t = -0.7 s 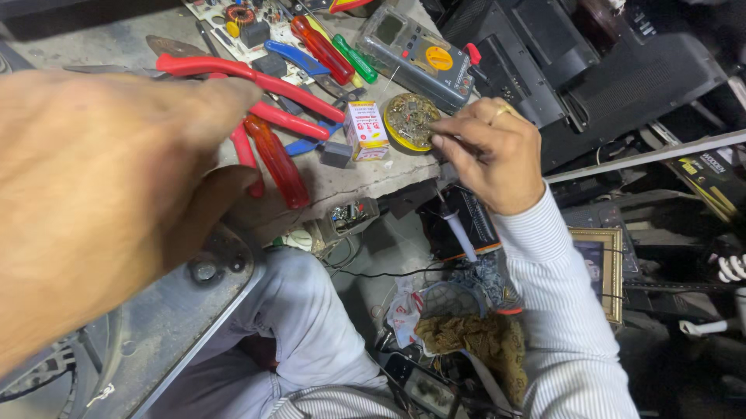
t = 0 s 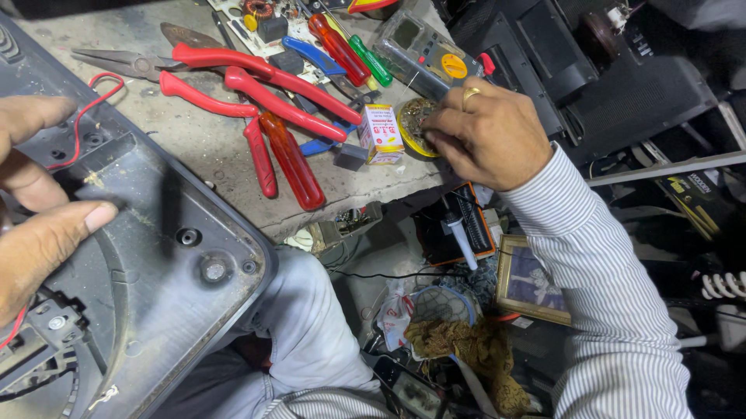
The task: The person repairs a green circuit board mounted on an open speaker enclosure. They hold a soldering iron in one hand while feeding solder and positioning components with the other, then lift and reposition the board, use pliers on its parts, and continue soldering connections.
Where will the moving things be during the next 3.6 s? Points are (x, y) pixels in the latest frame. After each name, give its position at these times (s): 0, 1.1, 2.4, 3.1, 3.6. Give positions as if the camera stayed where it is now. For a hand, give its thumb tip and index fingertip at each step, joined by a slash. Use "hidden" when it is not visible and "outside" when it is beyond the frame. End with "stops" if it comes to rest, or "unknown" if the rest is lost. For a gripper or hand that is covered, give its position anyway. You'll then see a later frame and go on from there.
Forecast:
small black box capacitor: (351, 157) hidden hidden hidden outside
right hand: (436, 141)/(434, 126) outside (219, 123)/(214, 107) outside outside

